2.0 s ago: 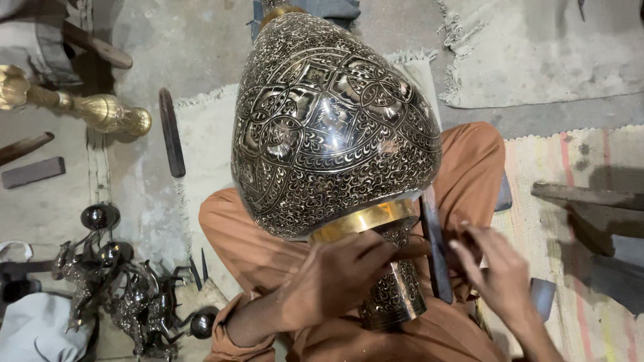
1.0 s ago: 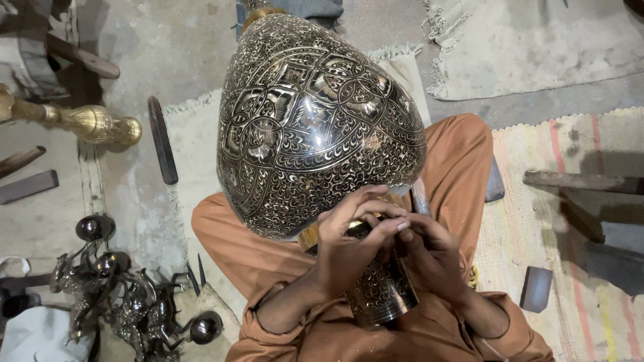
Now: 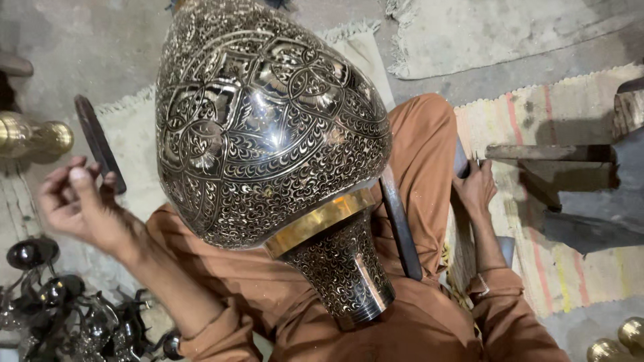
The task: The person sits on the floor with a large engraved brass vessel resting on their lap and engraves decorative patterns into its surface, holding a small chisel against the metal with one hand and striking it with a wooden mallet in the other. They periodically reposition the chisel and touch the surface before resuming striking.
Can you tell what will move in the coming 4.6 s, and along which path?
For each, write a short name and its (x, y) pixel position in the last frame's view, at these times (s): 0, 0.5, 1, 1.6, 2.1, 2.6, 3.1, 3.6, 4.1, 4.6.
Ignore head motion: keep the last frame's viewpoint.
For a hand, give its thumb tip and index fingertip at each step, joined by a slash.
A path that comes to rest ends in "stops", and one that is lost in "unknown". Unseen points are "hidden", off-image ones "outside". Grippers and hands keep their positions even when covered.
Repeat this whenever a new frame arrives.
small engraving chisel: (475, 164) (481, 184) (489, 205) (469, 183) (468, 182) (467, 186) (473, 174) (467, 193) (471, 164) (468, 194)
left hand: (79, 170)/(71, 173) (137, 144)/(129, 144) (158, 150)/(151, 148) (158, 155)/(154, 151) (159, 156)/(157, 151) (162, 157)/(161, 151) (171, 147)/(165, 142) (177, 147)/(169, 142) (177, 150)/(172, 146) (172, 152)/(170, 150)
right hand: (441, 162)/(469, 148) (476, 168)/(483, 159) (498, 191)/(489, 178) (465, 172)/(467, 165) (463, 170)/(464, 164) (463, 168)/(466, 165) (464, 164)/(470, 167) (465, 166)/(468, 162) (465, 168)/(469, 166) (465, 168)/(470, 168)

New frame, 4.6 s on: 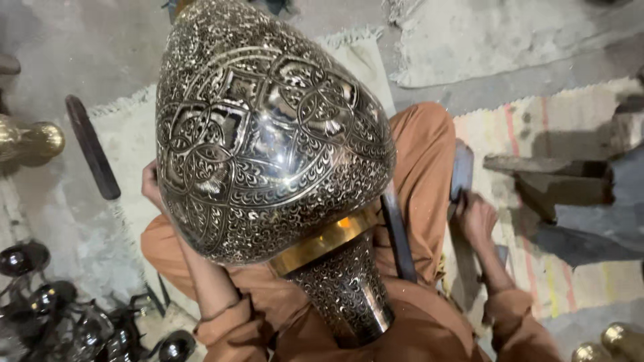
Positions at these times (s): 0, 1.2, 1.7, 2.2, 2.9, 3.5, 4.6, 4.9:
small engraving chisel: (462, 198) (465, 176) (467, 176) (467, 188) (465, 193) (458, 162) (367, 218) (366, 217)
large engraved brass vase: (275, 149) (282, 143) (285, 141) (284, 142) (289, 137) (284, 156) stops
left hand: (167, 153)/(164, 151) (175, 146)/(170, 140) (183, 145)/(171, 139) (180, 146)/(170, 145) (180, 141)/(172, 139) (152, 193)/(142, 191) (364, 225)/(346, 205) (355, 223)/(336, 202)
right hand: (461, 173)/(464, 173) (461, 168)/(464, 161) (462, 168)/(464, 166) (462, 169)/(464, 166) (459, 181)/(461, 176) (458, 162)/(454, 144) (381, 209)/(366, 196) (379, 213)/(363, 202)

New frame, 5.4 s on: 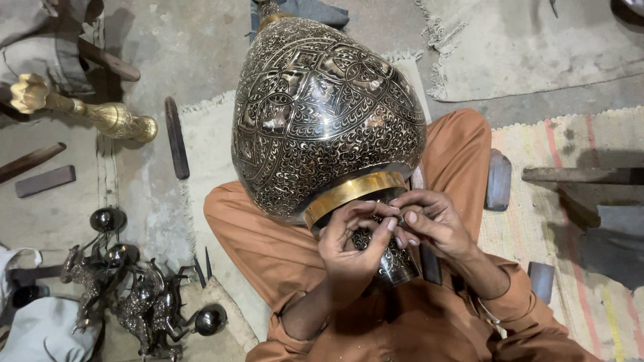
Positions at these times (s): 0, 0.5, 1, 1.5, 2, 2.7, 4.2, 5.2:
dark wooden mallet stick: (429, 259) (429, 259) (429, 259) (429, 259) (439, 226) (427, 255) (391, 238) hidden
small engraving chisel: (399, 217) (398, 222) (389, 235) (293, 191) (329, 180) hidden hidden hidden
left hand: (390, 222)/(375, 202) (387, 226)/(371, 206) (386, 256)/(380, 233) (317, 196)/(308, 184) (346, 167)/(334, 159) (351, 172)/(343, 158) (344, 189)/(337, 170) (349, 166)/(342, 157)
right hand: (412, 215)/(396, 205) (409, 218)/(393, 208) (404, 238)/(396, 209) (445, 212)/(449, 193) (450, 241)/(450, 218) (505, 189)/(480, 176) (518, 175)/(497, 151) (478, 187)/(427, 164)

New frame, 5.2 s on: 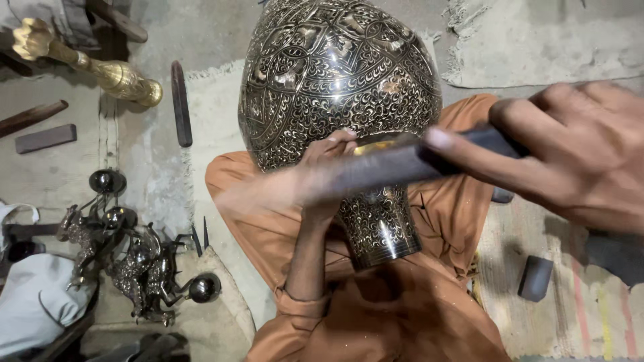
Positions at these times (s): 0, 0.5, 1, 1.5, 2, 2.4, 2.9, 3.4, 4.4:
dark wooden mallet stick: (382, 169) (362, 187) (392, 154) (397, 149) (413, 139) (385, 162) (373, 158) (295, 248) (361, 167)
small engraving chisel: hidden (337, 156) hidden hidden hidden hidden hidden (325, 161) hidden
left hand: (355, 146)/(348, 137) (354, 151)/(337, 140) (355, 160)/(363, 155) (340, 168)/(329, 152) (341, 161)/(332, 164) (350, 149)/(337, 142) (347, 149)/(339, 139) (343, 150)/(333, 145) (339, 160)/(331, 151)
right hand: (486, 172)/(437, 143) (491, 158)/(439, 143) (490, 138)/(431, 122) (526, 137)/(493, 102) (532, 129)/(485, 100) (489, 149)/(442, 122) (460, 143)/(413, 123) (446, 152)/(393, 125) (460, 135)/(395, 141)

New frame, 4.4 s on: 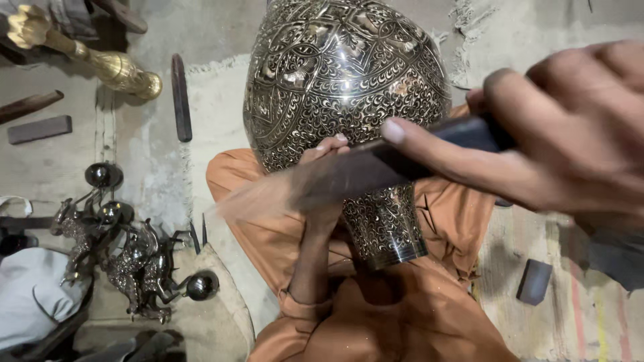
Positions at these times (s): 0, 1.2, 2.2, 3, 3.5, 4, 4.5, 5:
dark wooden mallet stick: (367, 169) (357, 183) (371, 162) (375, 163) (381, 166) (487, 47) (380, 178) (304, 250)
small engraving chisel: hidden (330, 160) hidden hidden hidden (314, 175) (320, 170) (325, 165)
left hand: (340, 159)/(333, 149) (348, 154)/(343, 147) (344, 155)/(342, 147) (348, 157)/(354, 154) (346, 157)/(348, 147) (335, 166)/(313, 161) (356, 167)/(352, 153) (345, 153)/(331, 148)
right hand: (468, 139)/(403, 144) (444, 146)/(388, 133) (468, 146)/(428, 107) (450, 133)/(403, 110) (480, 136)/(446, 111) (506, 140)/(518, 72) (463, 122)/(422, 117) (437, 140)/(384, 126)

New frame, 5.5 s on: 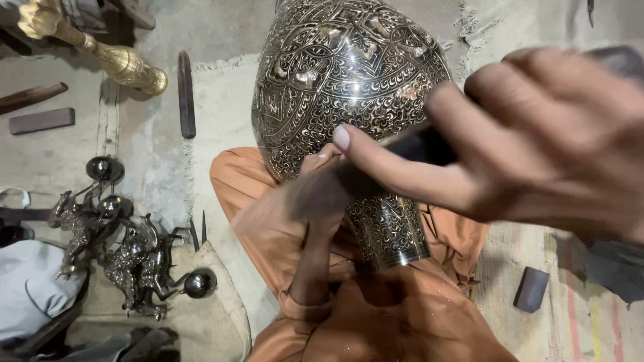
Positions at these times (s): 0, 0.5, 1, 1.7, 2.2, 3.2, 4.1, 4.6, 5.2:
dark wooden mallet stick: (362, 176) (321, 193) (311, 183) (362, 170) (387, 139) (390, 139) (394, 115) (399, 136) (353, 175)
left hand: (347, 154)/(340, 151) (341, 162)/(337, 152) (341, 159)/(334, 154) (344, 157)/(340, 151) (341, 151)/(340, 146) (355, 148)/(350, 137) (347, 151)/(345, 152) (345, 165)/(341, 157) (359, 160)/(358, 150)
right hand: (441, 135)/(374, 130) (413, 145)/(361, 107) (421, 142)/(365, 106) (458, 126)/(416, 94) (500, 141)/(487, 68) (481, 101)/(440, 63) (489, 86)/(448, 54) (511, 89)/(463, 58) (454, 114)/(410, 83)

